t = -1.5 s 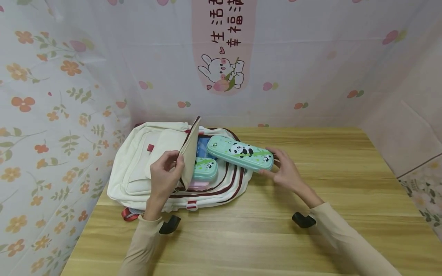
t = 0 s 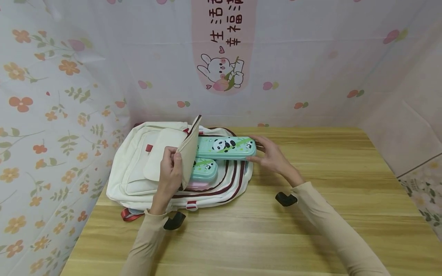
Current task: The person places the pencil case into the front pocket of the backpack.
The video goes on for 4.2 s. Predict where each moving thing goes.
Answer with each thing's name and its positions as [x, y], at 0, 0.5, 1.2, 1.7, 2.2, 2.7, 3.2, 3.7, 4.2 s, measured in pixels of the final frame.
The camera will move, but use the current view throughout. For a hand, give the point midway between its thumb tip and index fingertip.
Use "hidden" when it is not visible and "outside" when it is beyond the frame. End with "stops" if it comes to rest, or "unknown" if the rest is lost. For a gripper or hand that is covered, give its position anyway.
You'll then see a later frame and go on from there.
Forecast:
mint green panda pencil case: [224, 147] [220, 147] [214, 148] [211, 148] [209, 149] [209, 149] [215, 152] hidden hidden
left hand: [181, 154] [182, 154] [184, 155] [185, 156] [186, 156] [190, 158] [208, 163] [218, 167] [223, 172]
right hand: [250, 148] [244, 148] [234, 149] [226, 149] [218, 148] [219, 150] [240, 150] [258, 154] [265, 159]

